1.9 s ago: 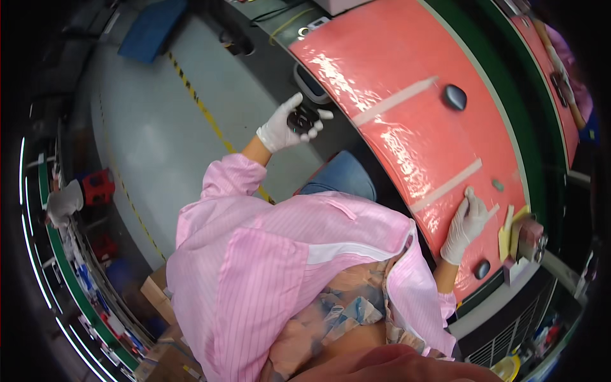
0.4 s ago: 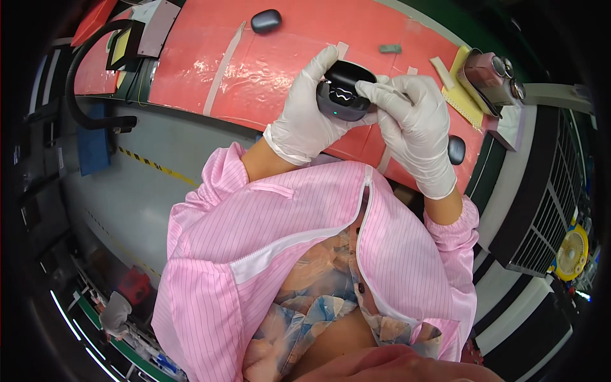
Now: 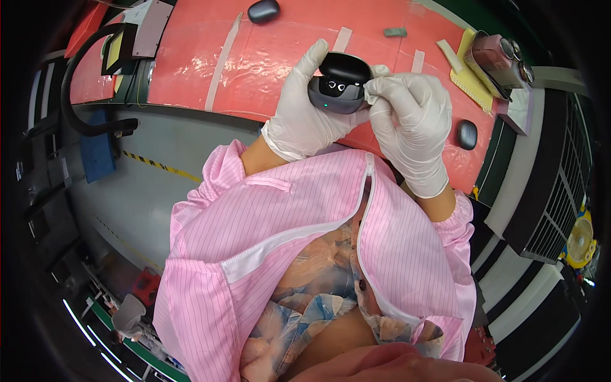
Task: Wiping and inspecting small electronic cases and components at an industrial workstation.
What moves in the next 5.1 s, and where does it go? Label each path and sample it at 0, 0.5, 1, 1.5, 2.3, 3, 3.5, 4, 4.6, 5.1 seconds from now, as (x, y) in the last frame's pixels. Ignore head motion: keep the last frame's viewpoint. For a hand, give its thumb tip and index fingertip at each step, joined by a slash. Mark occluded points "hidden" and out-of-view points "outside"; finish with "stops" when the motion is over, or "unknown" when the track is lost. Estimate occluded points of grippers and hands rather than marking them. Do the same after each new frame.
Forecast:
dark gray earbud charging case: (340, 84) (313, 94) (300, 94) (301, 89) (307, 97) (313, 89) (310, 90) (311, 94) (313, 96) (314, 86)
white wiping cloth: (371, 92) (365, 87) (385, 93) (318, 95) (374, 105) (335, 99) (338, 85) (333, 91) (366, 113) (326, 103)
left hand: (308, 43)/(369, 67) (266, 71)/(348, 58) (268, 91)/(333, 56) (270, 92)/(331, 56) (245, 84)/(347, 60) (285, 96)/(335, 59) (263, 78)/(338, 53) (265, 80)/(336, 58) (257, 72)/(346, 63) (285, 81)/(337, 62)
right hand: (392, 96)/(377, 87) (382, 102)/(365, 82) (381, 90)/(375, 81) (330, 107)/(324, 95) (373, 116)/(372, 97) (345, 112)/(329, 91) (335, 109)/(327, 89) (342, 110)/(334, 89) (370, 126)/(360, 110) (337, 125)/(318, 100)

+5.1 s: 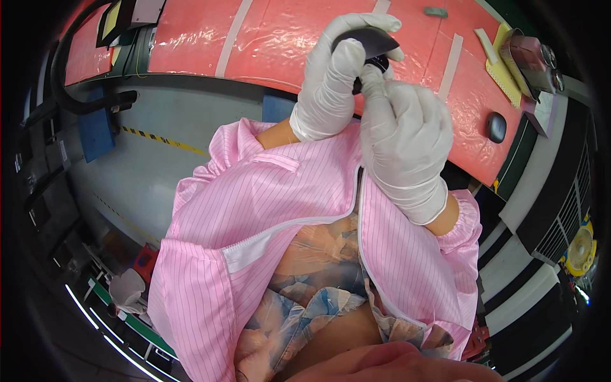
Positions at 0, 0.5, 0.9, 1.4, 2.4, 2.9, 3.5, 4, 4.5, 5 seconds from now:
dark gray earbud charging case: (368, 53) (371, 54) (372, 55) (367, 68) (365, 60) (362, 70) (366, 47) (370, 58) (348, 58) (369, 71)
white wiping cloth: (371, 75) (367, 69) (363, 75) (416, 105) (370, 90) (411, 106) (351, 73) (372, 74) (411, 111) (413, 68)
left hand: (343, 42)/(391, 32) (331, 38)/(390, 33) (331, 50)/(389, 32) (295, 30)/(404, 36) (337, 65)/(391, 36) (299, 40)/(397, 37) (308, 13)/(391, 28) (327, 20)/(385, 34) (297, 10)/(389, 27) (329, 12)/(404, 50)
right hand: (379, 101)/(366, 71) (375, 95)/(362, 62) (371, 98)/(362, 75) (430, 110)/(419, 84) (380, 98)/(372, 78) (421, 116)/(411, 88) (372, 93)/(344, 81) (377, 91)/(368, 73) (408, 128)/(397, 116) (417, 81)/(413, 61)

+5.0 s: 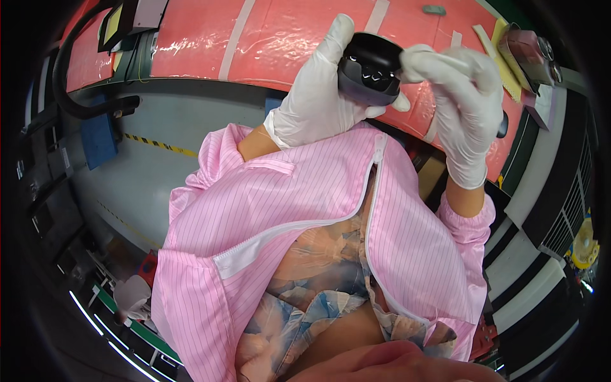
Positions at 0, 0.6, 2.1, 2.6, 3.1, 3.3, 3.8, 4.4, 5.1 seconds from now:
dark gray earbud charging case: (369, 70) (357, 60) (377, 63) (372, 71) (363, 70) (357, 84) (374, 69) (395, 74) (467, 105)
white wiping cloth: (413, 64) (365, 87) (425, 77) hidden hidden hidden hidden (424, 76) (424, 76)
left hand: (327, 13)/(403, 47) (322, 16)/(382, 37) (342, 4)/(417, 46) (320, 15)/(420, 55) (307, 13)/(414, 49) (293, 29)/(421, 67) (364, 46)/(415, 57) (396, 55)/(418, 60) (394, 73)/(401, 30)
right hand: (417, 76)/(413, 56) (387, 96)/(371, 91) (421, 82)/(429, 62) (423, 80)/(428, 62) (419, 80)/(427, 60) (427, 80)/(431, 62) (394, 101)/(416, 40) (391, 104)/(437, 42) (466, 104)/(480, 87)

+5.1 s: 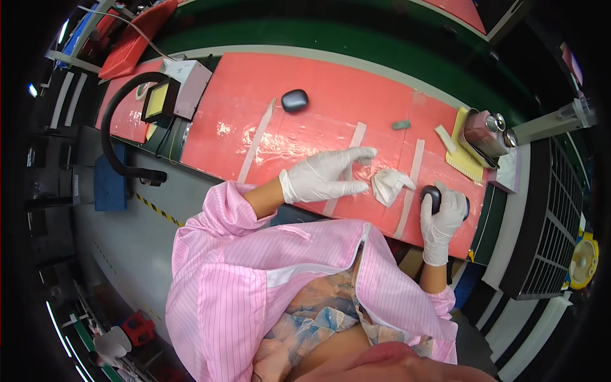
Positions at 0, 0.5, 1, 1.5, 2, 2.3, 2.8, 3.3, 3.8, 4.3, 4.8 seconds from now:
dark gray earbud charging case: (431, 200) (447, 207) (445, 216) (446, 217) (443, 196) (451, 196) stops
white wiping cloth: (390, 185) (390, 185) (390, 185) (390, 185) (390, 185) (390, 185) (390, 185) (386, 182) (383, 179) (380, 176) (379, 185)
dark gray earbud charging case: hidden (357, 15) (391, 11) (374, 57) (334, 163) (347, 175) (353, 185) (363, 202) (360, 205) (260, 210) (186, 173)
dark gray earbud charging case: hidden outside outside outside (342, 120) (336, 121) stops
left hand: (363, 190)/(371, 152) (367, 29)/(358, 16) (391, 17)/(386, 0) (332, 6)/(317, 1) (334, 180)/(334, 144) (337, 199)/(353, 166) (345, 201)/(343, 167) (354, 220)/(353, 199) (356, 228)/(353, 200) (240, 196)/(293, 206) (174, 167)/(186, 168)
right hand: (430, 199)/(441, 181) (443, 201)/(462, 185) (441, 208)/(456, 193) (441, 208)/(455, 194) (434, 191)/(445, 174) (347, 191)/(344, 160) (358, 196)/(366, 170) (389, 186)/(379, 172) (384, 188)/(372, 177) (381, 173)/(386, 164) (385, 190)/(377, 179)

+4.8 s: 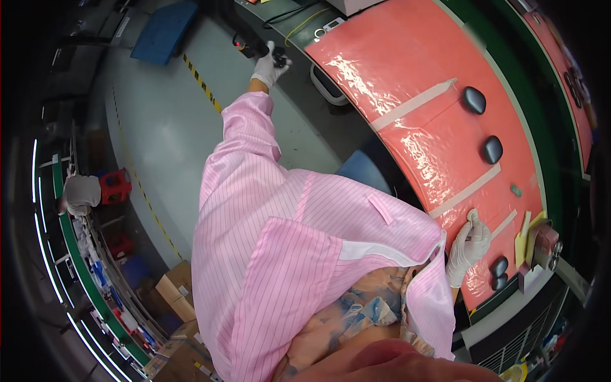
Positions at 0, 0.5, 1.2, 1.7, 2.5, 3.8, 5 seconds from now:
white wiping cloth: (473, 216) (445, 161) (455, 202) (454, 214) (486, 239) (476, 221) (464, 231)
dark gray earbud charging case: (279, 57) (380, 120) (435, 183) (436, 187) (447, 193) (456, 210) (455, 215)
left hand: (271, 43)/(283, 52) (364, 80)/(402, 111) (434, 133)/(468, 178) (434, 141)/(466, 187) (447, 150)/(480, 197) (448, 204)/(475, 196) (451, 224)/(470, 206)
right hand: (471, 222)/(475, 210) (439, 174)/(441, 157) (449, 209)/(453, 198) (448, 215)/(452, 212) (481, 239)/(490, 235) (469, 226)/(471, 219) (461, 216)/(456, 207)

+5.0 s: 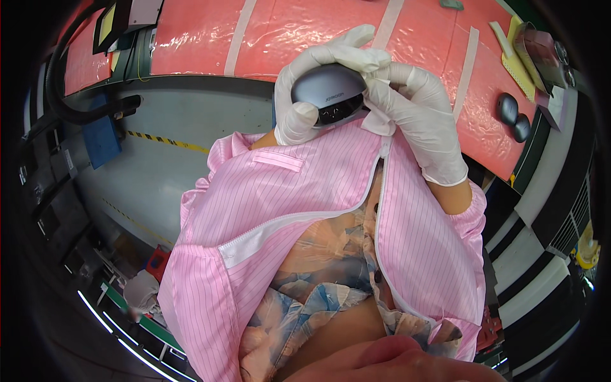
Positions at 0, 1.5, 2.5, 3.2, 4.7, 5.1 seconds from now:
white wiping cloth: (379, 100) (426, 56) (426, 56) (417, 73) (435, 63) (431, 75)
dark gray earbud charging case: (328, 95) (343, 85) (351, 86) (333, 66) (256, 108) (148, 102)
left hand: (299, 118)/(368, 63) (279, 48)/(372, 59) (293, 56)/(382, 59) (291, 35)/(358, 41) (226, 87)/(290, 94) (137, 105)/(147, 94)
right hand: (365, 85)/(356, 79) (375, 87)/(384, 84) (387, 98)/(393, 98) (420, 69)/(425, 62) (435, 56)/(445, 41) (433, 87)/(430, 73)

